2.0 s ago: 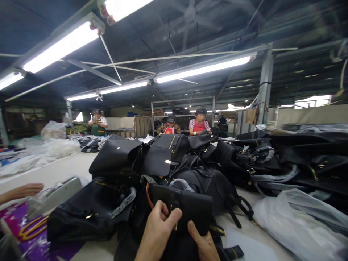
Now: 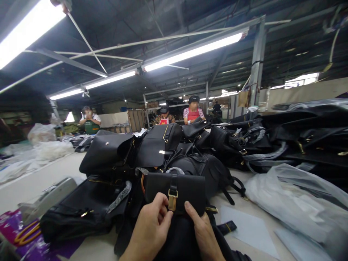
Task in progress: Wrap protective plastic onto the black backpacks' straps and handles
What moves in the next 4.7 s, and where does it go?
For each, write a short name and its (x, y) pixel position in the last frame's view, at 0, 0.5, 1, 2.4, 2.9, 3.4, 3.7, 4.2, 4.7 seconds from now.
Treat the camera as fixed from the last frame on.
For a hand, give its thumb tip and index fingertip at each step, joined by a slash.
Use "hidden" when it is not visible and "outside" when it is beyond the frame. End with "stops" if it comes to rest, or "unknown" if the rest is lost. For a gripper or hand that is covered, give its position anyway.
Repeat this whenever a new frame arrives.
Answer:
black backpack with gold buckle: (178, 223) (182, 207) (180, 213) (176, 214) (177, 221) (176, 228) (176, 234) (177, 230) (180, 228)
left hand: (189, 212)/(189, 211) (196, 210)/(195, 221) (190, 203)/(191, 209) (190, 207)/(190, 212) (185, 202)/(189, 211) (185, 202)/(187, 210) (186, 202)/(188, 208) (184, 205)/(187, 213) (192, 207)/(189, 214)

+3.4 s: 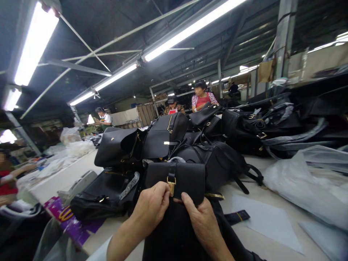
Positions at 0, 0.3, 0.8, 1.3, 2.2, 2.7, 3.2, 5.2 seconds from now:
black backpack with gold buckle: (176, 215) (175, 219) (177, 216) (179, 215) (176, 209) (177, 208) (179, 208) (168, 218)
left hand: (185, 191)/(188, 198) (185, 191)/(189, 197) (184, 194)/(186, 201) (192, 196)/(189, 202) (181, 185)/(182, 196) (189, 224)/(190, 238) (185, 209)/(195, 206) (146, 237)/(153, 220)
right hand: (201, 191)/(193, 196) (201, 192)/(193, 196) (201, 191)/(193, 196) (202, 191)/(196, 197) (201, 191)/(194, 196) (202, 190)/(195, 200) (203, 193)/(198, 192) (217, 173)/(208, 182)

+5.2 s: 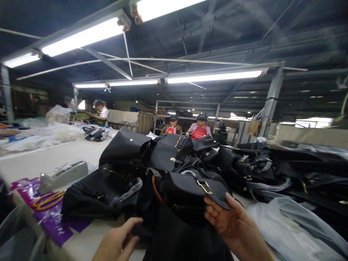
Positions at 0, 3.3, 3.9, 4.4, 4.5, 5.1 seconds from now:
black backpack with gold buckle: (190, 221) (188, 197) (197, 198) (198, 201) stops
left hand: (152, 239)/(160, 223) (236, 210)/(238, 218) (239, 210)/(236, 219) (240, 214)/(239, 225) stops

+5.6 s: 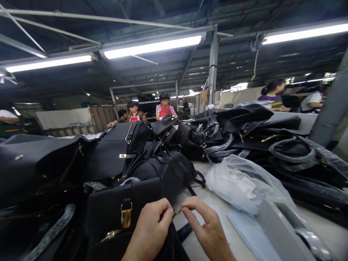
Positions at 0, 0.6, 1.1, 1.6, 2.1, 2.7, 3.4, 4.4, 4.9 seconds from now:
right hand: (204, 209)/(201, 214) (201, 215)/(197, 223) (203, 205)/(196, 207) (202, 207)/(204, 219) (193, 212)/(193, 220) (203, 214)/(196, 214) (206, 211)/(204, 220) (197, 210)/(194, 208) (202, 204)/(202, 214)

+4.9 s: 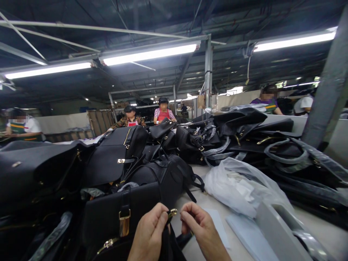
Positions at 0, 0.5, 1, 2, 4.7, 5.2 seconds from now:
black backpack with gold buckle: (127, 236) (128, 236) (127, 236) (122, 237) outside outside
right hand: (200, 209)/(201, 220) (196, 215)/(196, 224) (195, 215)/(196, 224) (206, 217)/(203, 206) (145, 243)/(136, 201) (161, 228)/(133, 194)

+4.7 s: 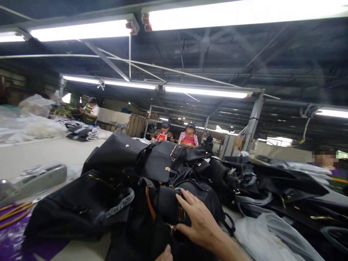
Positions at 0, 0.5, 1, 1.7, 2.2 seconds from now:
black backpack with gold buckle: (177, 232) (176, 232) (209, 231) outside (198, 244)
right hand: (203, 228)/(196, 195) (212, 225)/(193, 189) (248, 184)/(239, 179) (280, 183)/(258, 163) (233, 166)/(238, 162)

